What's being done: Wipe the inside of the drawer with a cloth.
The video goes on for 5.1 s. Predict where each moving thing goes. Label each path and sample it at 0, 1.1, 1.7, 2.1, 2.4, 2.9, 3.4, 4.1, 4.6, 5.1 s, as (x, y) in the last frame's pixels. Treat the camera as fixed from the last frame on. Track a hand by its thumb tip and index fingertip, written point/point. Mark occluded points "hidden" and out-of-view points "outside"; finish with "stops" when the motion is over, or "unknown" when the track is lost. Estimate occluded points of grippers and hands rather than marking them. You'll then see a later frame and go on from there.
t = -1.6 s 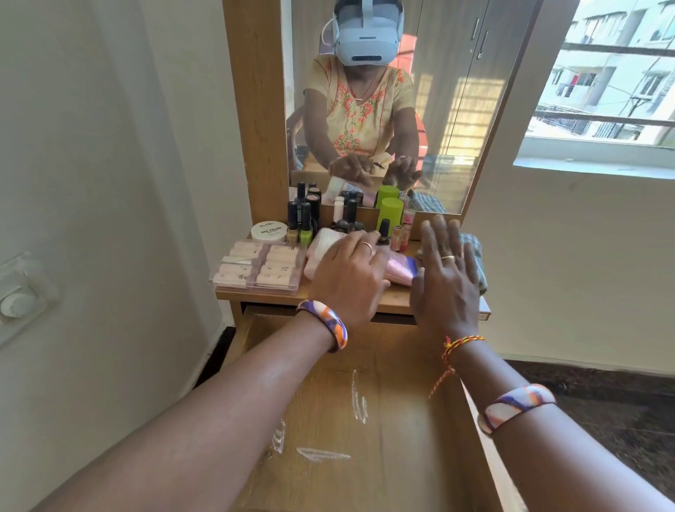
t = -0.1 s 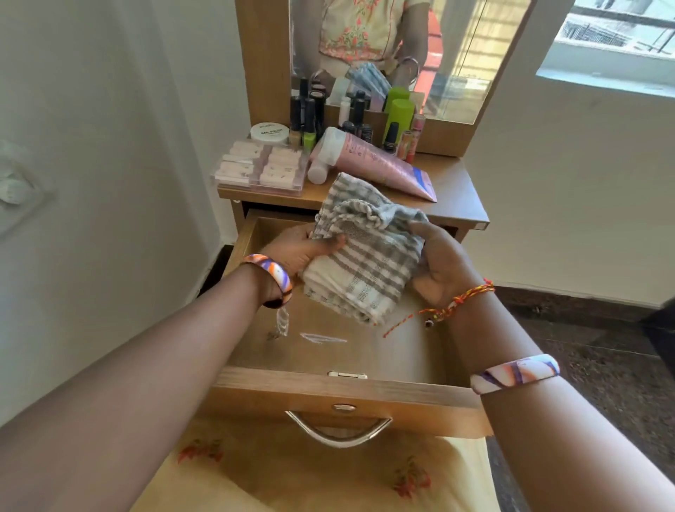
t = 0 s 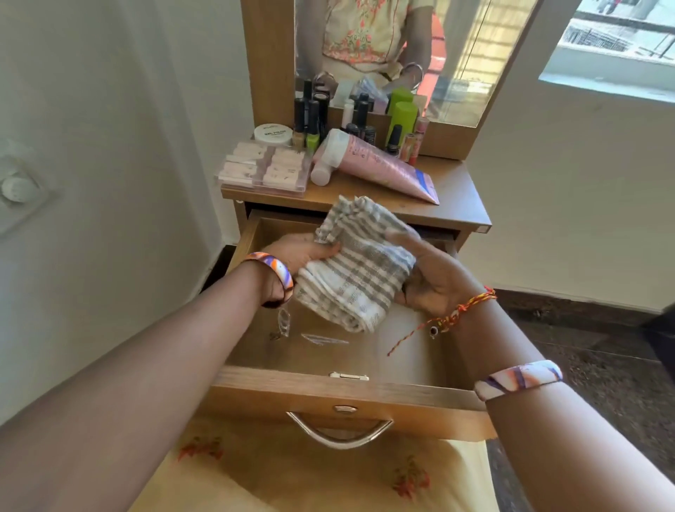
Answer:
grey checked cloth: (356, 264) (373, 263) (399, 302) (409, 304) (361, 302) (391, 302) (415, 323) (307, 299) (332, 290) (277, 356)
left hand: (340, 247)/(344, 251) (335, 215)/(346, 237) (303, 229)/(294, 235) (250, 253)/(238, 246) (246, 255)/(236, 245) (247, 254)/(236, 246) (248, 256)/(237, 249) (251, 243)/(237, 244) (244, 231)/(234, 248) (242, 231)/(235, 249)
right hand: (380, 239)/(371, 239) (424, 287)/(384, 272) (406, 284)/(408, 284) (427, 270)/(427, 258) (335, 304)/(338, 288) (369, 283)/(375, 273) (396, 306)/(394, 297) (275, 271)/(274, 265) (314, 281)/(299, 268) (253, 360)/(232, 344)

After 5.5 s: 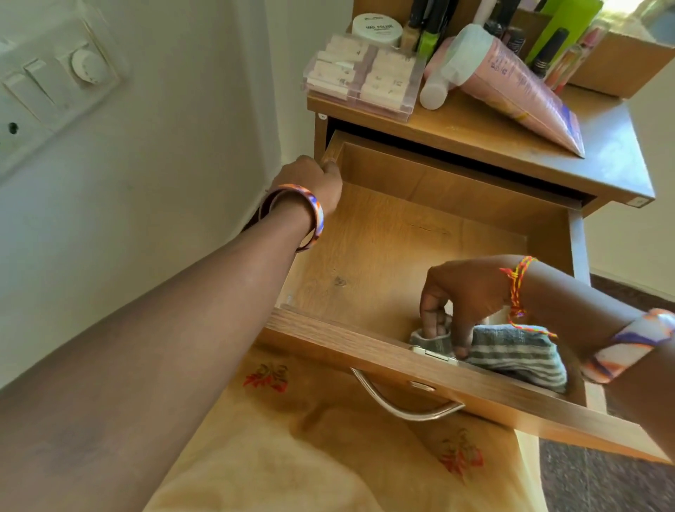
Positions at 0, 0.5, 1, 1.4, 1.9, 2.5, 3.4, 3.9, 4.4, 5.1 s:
grey checked cloth: (498, 350) (367, 319) (319, 263) (367, 200) (488, 266) (377, 308) (402, 320) (388, 315) (545, 372) (522, 269)
left hand: (325, 157)/(319, 180) (333, 151)/(326, 186) (342, 139)/(329, 198) (337, 173)/(313, 180) (338, 174)/(314, 175) (338, 174)/(317, 180) (338, 173)/(318, 180) (338, 173)/(320, 185) (336, 176)/(322, 189) (333, 178)/(318, 184)
right hand: (462, 362)/(435, 346) (332, 309)/(309, 297) (328, 251)/(313, 240) (378, 205)/(368, 190) (496, 255)/(493, 249) (359, 304)/(343, 298) (364, 329)/(333, 316) (361, 322)/(332, 301) (525, 366)/(478, 368) (532, 274)/(531, 263)

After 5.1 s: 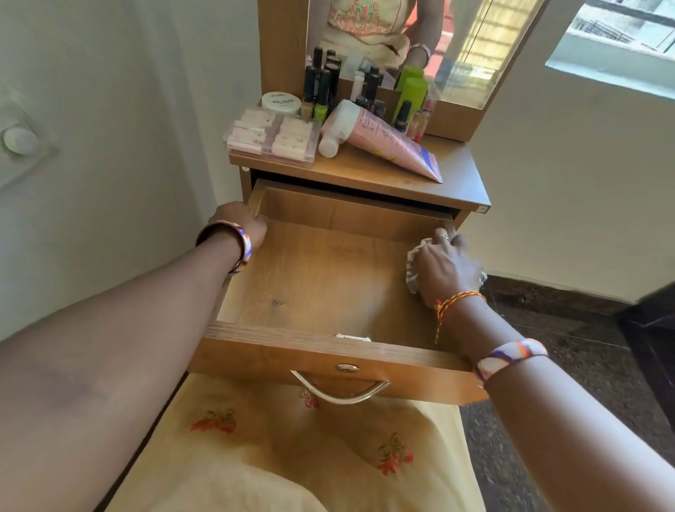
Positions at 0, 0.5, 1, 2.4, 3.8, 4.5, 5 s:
grey checked cloth: (420, 268) (429, 249) (419, 246) (385, 210) (450, 333) (430, 238) (408, 300)
left hand: (259, 216)/(247, 223) (260, 215)/(247, 221) (264, 210)/(245, 219) (264, 202)/(251, 227) (246, 231)/(243, 234) (242, 233)/(229, 226) (247, 231)/(233, 223)
right hand: (426, 271)/(425, 263) (408, 254)/(406, 261) (427, 235)/(429, 211) (383, 235)/(387, 228) (436, 310)/(413, 327) (430, 243)/(433, 244) (398, 271)/(401, 278)

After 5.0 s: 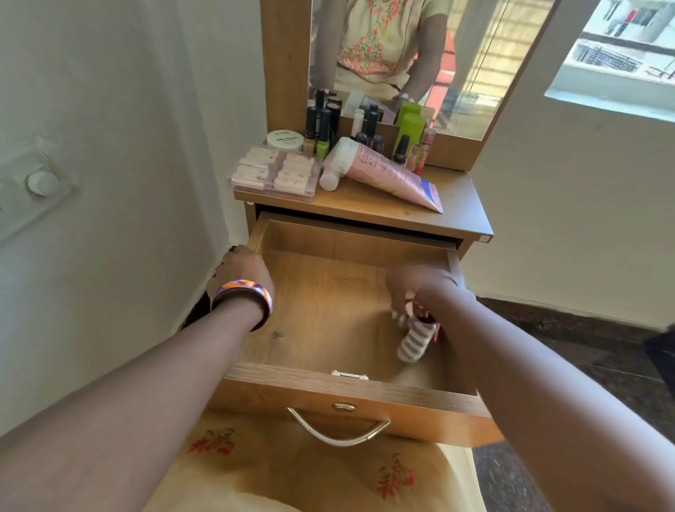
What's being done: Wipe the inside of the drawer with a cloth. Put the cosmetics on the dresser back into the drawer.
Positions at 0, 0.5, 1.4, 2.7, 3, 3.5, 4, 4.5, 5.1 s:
grey checked cloth: (413, 331) (390, 261) (494, 184) (455, 175) stops
beige nail polish with black cap: (309, 134) (309, 134) (309, 134) (309, 134) (309, 134) (308, 134) (302, 111) (281, 251) hidden
green nail polish with black cap: (323, 137) (323, 137) (323, 137) (323, 137) (323, 137) (322, 134) (322, 129) (301, 251) (284, 252)
left hand: (249, 263)/(237, 256) (336, 224)/(358, 257) (504, 198)/(466, 143) (327, 79)/(328, 73) (317, 116)/(315, 107) (313, 94)/(318, 90) (313, 66)/(318, 60) (282, 224)/(293, 223) (281, 223)/(288, 226)
right hand: (401, 303)/(405, 309) (402, 241)/(374, 239) (492, 198)/(502, 176) (353, 98)/(340, 85) (319, 117)/(324, 101) (323, 113)/(324, 103) (325, 90)/(323, 79) (307, 226)/(304, 216) (292, 231)/(289, 225)

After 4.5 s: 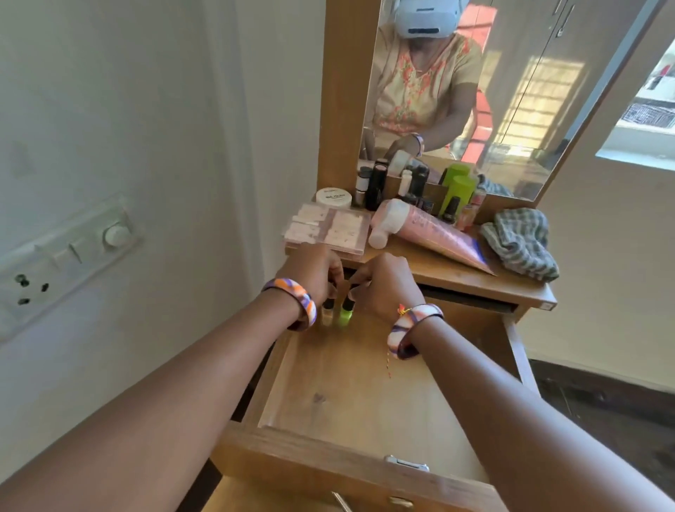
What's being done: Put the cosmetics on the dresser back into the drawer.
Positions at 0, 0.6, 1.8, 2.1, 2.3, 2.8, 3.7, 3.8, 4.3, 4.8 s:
beige nail polish with black cap: (327, 310) hidden (318, 297) stops
green nail polish with black cap: (346, 310) (328, 310) (331, 302) stops
dark nail polish with white cap: (405, 185) (405, 185) (405, 185) (405, 185) (405, 185) (394, 195) (366, 221) (335, 270) hidden hidden
gold nail polish with black cap: (418, 187) (418, 187) (418, 187) (418, 187) (418, 187) (410, 197) (389, 225) (364, 274) (333, 323) (330, 325)
left hand: (329, 283)/(340, 281) (327, 280)/(333, 282) (358, 207)/(366, 197) (392, 167)/(392, 159) (393, 161)/(395, 159) (406, 162)/(406, 161) (381, 191)/(376, 189) (352, 240)/(347, 239) (318, 295)/(323, 293) (313, 292)/(312, 292)
right hand: (354, 286)/(350, 275) (337, 289)/(334, 282) (374, 264)/(371, 259) (437, 157)/(427, 156) (427, 155)/(418, 153) (424, 164)/(420, 163) (396, 187)/(393, 172) (372, 235)/(368, 224) (345, 298)/(337, 296) (340, 299)/(333, 297)

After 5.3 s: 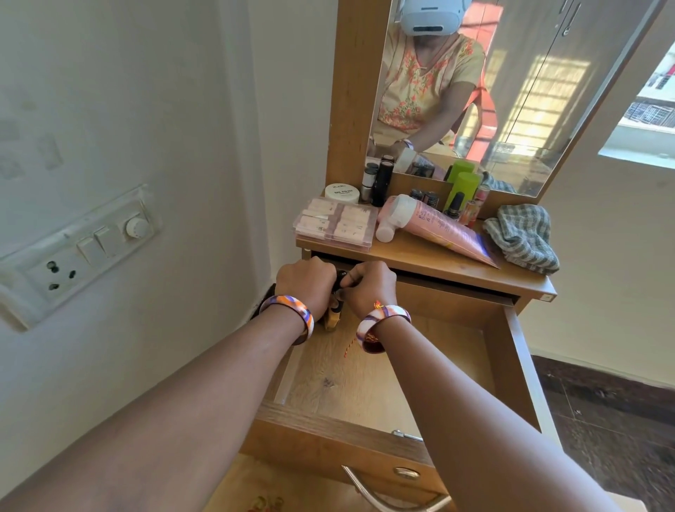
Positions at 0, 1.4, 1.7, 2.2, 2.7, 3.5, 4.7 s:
clear nail polish with dark cap: (417, 196) (417, 196) (417, 187) (417, 171) (358, 248) (310, 346) (307, 349)
pale pink nail polish with dark cap: (431, 201) (431, 201) (432, 190) (434, 171) (378, 252) (326, 346) (324, 351)
left hand: (322, 284)/(318, 278) (396, 171)/(397, 170) (428, 188)/(425, 181) (429, 156)/(426, 148) (368, 235)/(369, 227) (311, 322)/(318, 317) (360, 210)/(363, 203)
right hand: (343, 289)/(340, 285) (446, 157)/(429, 155) (434, 189)/(431, 172) (442, 158)/(434, 148) (380, 237)/(379, 227) (325, 337)/(328, 321) (376, 227)/(378, 224)

